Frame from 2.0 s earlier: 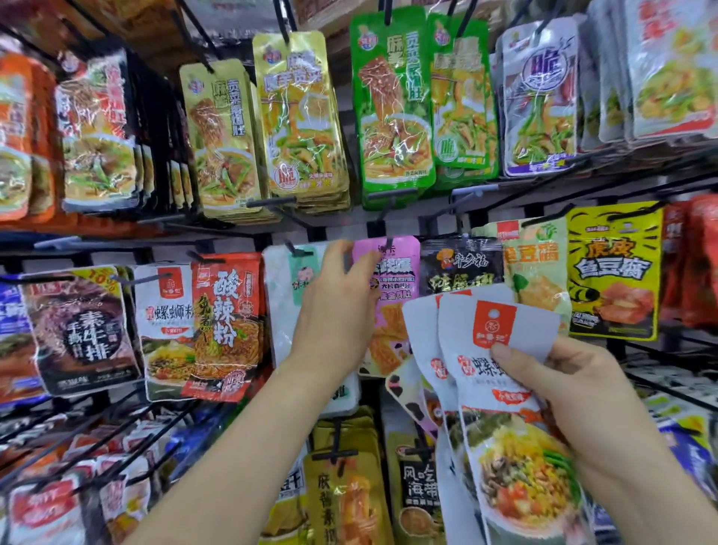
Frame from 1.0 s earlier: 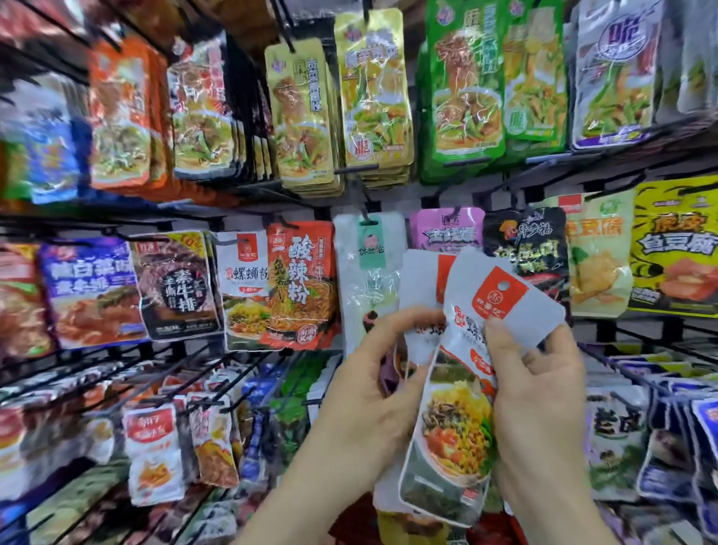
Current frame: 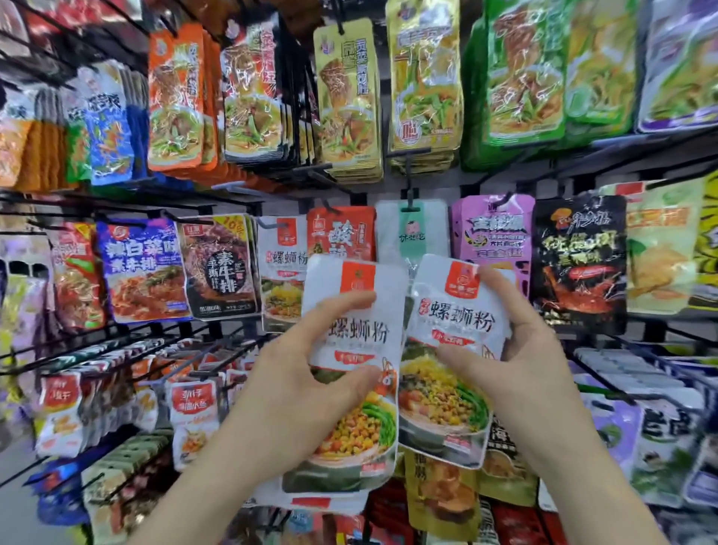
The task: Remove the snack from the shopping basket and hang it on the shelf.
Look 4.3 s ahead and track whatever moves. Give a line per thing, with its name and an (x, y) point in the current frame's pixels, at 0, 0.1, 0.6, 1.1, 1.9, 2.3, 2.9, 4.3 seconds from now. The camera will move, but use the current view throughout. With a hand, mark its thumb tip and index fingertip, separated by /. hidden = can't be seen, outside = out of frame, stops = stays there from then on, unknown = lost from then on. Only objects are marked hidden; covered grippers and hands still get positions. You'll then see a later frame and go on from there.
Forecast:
white river snail noodle packet: (451, 360) (461, 361) (418, 375) (268, 311) (264, 295) (268, 275) (213, 247) (213, 247)
white river snail noodle packet: (350, 376) (354, 378) (346, 392) (155, 363) (145, 322) (123, 307) (163, 302) (177, 308)
white river snail noodle packet: (320, 501) (336, 501) hidden hidden hidden hidden (161, 378) (266, 339)
left hand: (383, 365)/(393, 307) (380, 357)/(397, 311) (393, 374)/(404, 369) (201, 331)/(210, 338) (195, 303)/(187, 302) (172, 299)/(164, 287) (194, 276)/(183, 244) (201, 252)/(213, 238)
right hand: (434, 344)/(473, 264) (453, 348)/(489, 267) (388, 380)/(400, 301) (268, 246)/(270, 210) (264, 240)/(282, 211) (261, 279)/(296, 238) unknown

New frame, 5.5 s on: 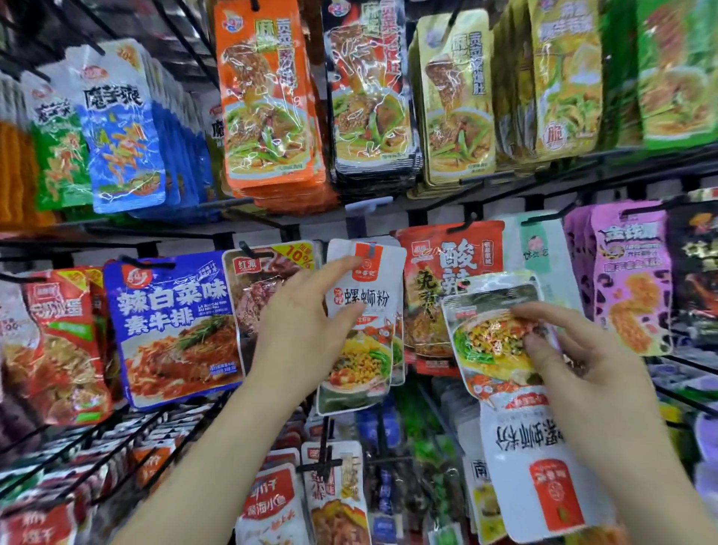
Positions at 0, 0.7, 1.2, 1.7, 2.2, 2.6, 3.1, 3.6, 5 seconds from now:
white river snail noodle packet: (362, 328) (364, 297) (364, 297) (364, 297) (364, 297) (364, 297) hidden hidden hidden
white river snail noodle packet: (518, 405) (494, 384) (420, 374) (404, 373) (409, 431) (423, 400) (377, 356) (383, 348) (377, 317)
pink spotted snack packet: hidden hidden (473, 443) (456, 481) (447, 330) (527, 473) (467, 406) (458, 391) (433, 385)
left hand: (366, 300)/(363, 248) (500, 456)/(451, 350) (367, 386)/(365, 352) (338, 379)/(344, 336) (406, 344)/(407, 324) (376, 284)/(367, 279) (358, 244)/(361, 228) (372, 281)/(370, 234) (401, 288)/(402, 271)
right hand: (522, 337)/(504, 313) (515, 331)/(523, 310) (480, 361)/(480, 333) (454, 378)/(452, 381) (378, 379)/(372, 361) (417, 297)/(460, 356) (397, 267)/(450, 317) (391, 284)/(431, 321) (452, 361)/(430, 331)

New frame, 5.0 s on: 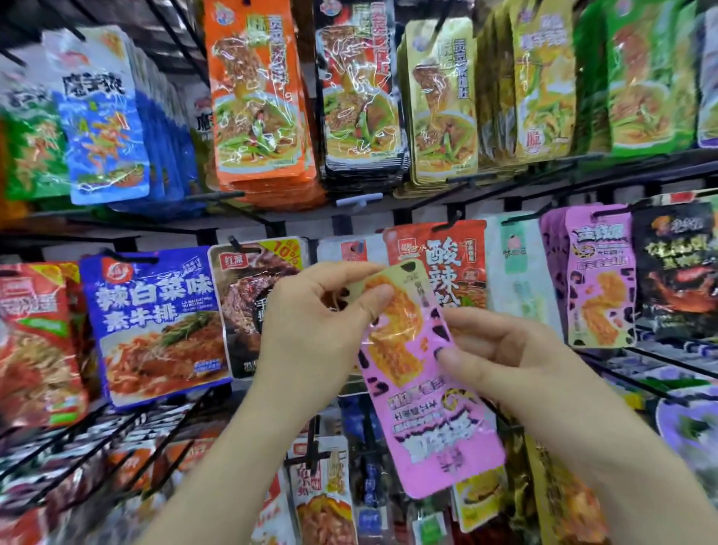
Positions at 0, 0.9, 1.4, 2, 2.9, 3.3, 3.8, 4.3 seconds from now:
pink spotted snack packet: (421, 376) (576, 448) (666, 338) (644, 290) (594, 276) (601, 278) (601, 278) hidden
left hand: (390, 282)/(392, 266) (515, 433)/(517, 368) (658, 259)/(683, 236) (651, 220)/(644, 184) (610, 269)/(597, 202) (604, 308)/(600, 285) outside unknown
right hand: (440, 351)/(418, 323) (576, 354)/(589, 346) (685, 289)/(708, 228) (673, 246)/(667, 203) (653, 276)/(640, 253) (710, 314)/(711, 306) outside unknown

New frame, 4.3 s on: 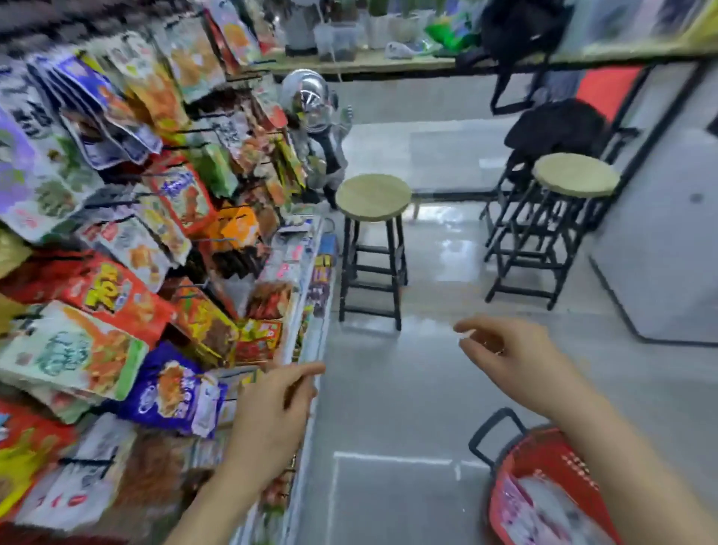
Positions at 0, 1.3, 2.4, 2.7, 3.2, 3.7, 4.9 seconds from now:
white river snail noodle packet: hidden hidden outside (584, 539) (610, 541) (621, 519) (709, 504)
white river snail noodle packet: hidden hidden outside outside outside (660, 541) outside
pink spotted snack packet: hidden outside outside outside (569, 528) (595, 513) hidden
left hand: (319, 387)/(338, 376) (536, 518)/(550, 517) outside/(565, 536) outside (583, 521)/(587, 519) (598, 495)/(592, 492) (676, 467)/(688, 507)
right hand: (475, 349)/(463, 340) outside/(585, 533) outside/(625, 544) outside (640, 540)/outside (671, 543)/(671, 538) outside

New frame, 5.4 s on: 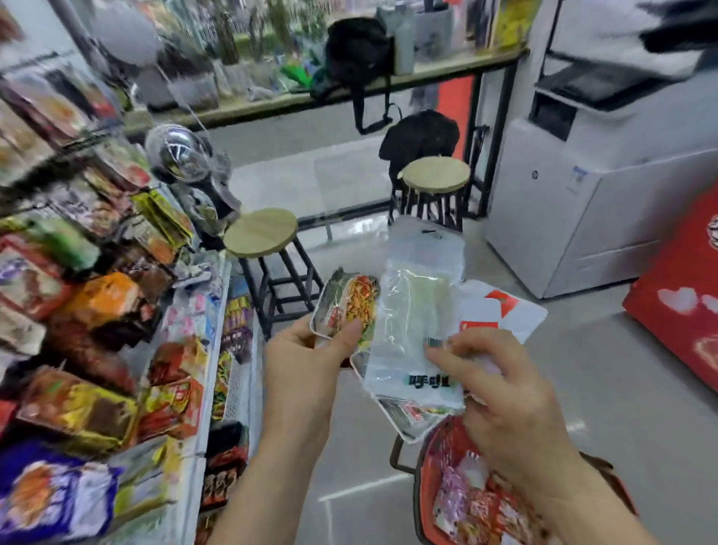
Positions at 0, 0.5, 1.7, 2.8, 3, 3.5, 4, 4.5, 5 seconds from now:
white river snail noodle packet: (350, 306) (31, 267) hidden hidden hidden hidden hidden hidden hidden
white river snail noodle packet: (413, 414) (167, 364) hidden hidden hidden hidden hidden hidden hidden
translucent pale green snack packet: (417, 315) (159, 259) outside hidden hidden hidden hidden hidden hidden
left hand: (356, 321)/(348, 340) (45, 290)/(48, 263) unknown
right hand: (461, 368)/(426, 341) (201, 327)/(175, 299) unknown

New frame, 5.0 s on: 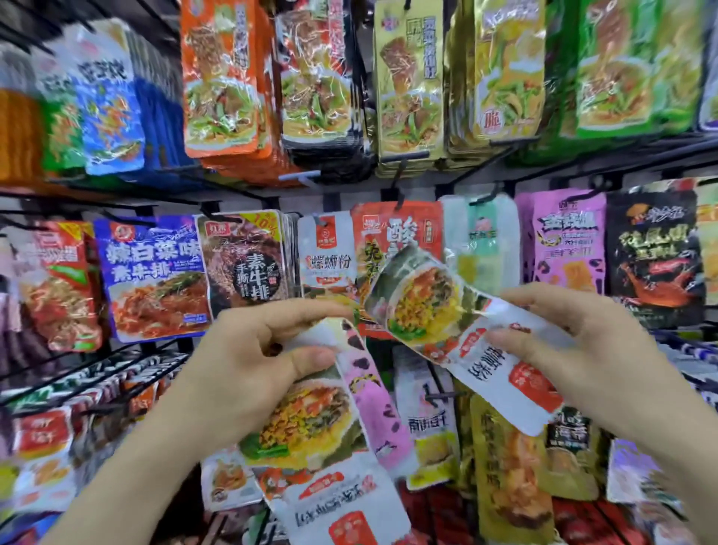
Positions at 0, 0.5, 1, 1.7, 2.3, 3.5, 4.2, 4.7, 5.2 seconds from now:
white river snail noodle packet: (469, 337) (430, 362) (412, 341) (323, 298) (318, 292) (322, 284) (298, 275) stops
white river snail noodle packet: (320, 455) (334, 474) (354, 499) (287, 439) (279, 420) (231, 441) (252, 386) (299, 369) (326, 370)
pink spotted snack packet: (376, 399) (380, 410) (385, 425) (325, 377) (309, 362) (262, 359) (265, 313) (254, 305) (182, 342)
left hand: (341, 347)/(362, 303) (367, 367)/(372, 359) (342, 386)/(354, 393) (281, 335)/(294, 342) (273, 321)/(277, 296) (248, 338)/(233, 249) (229, 288)/(209, 228) (226, 330)/(242, 312) (137, 306)/(147, 296)
right hand: (489, 327)/(488, 314) (410, 352)/(413, 321) (453, 277)/(451, 303) (322, 230)/(331, 216) (309, 222)/(311, 217) (323, 266)/(339, 242) (270, 426)/(283, 337) (339, 364)/(365, 320) (374, 308)/(365, 302)

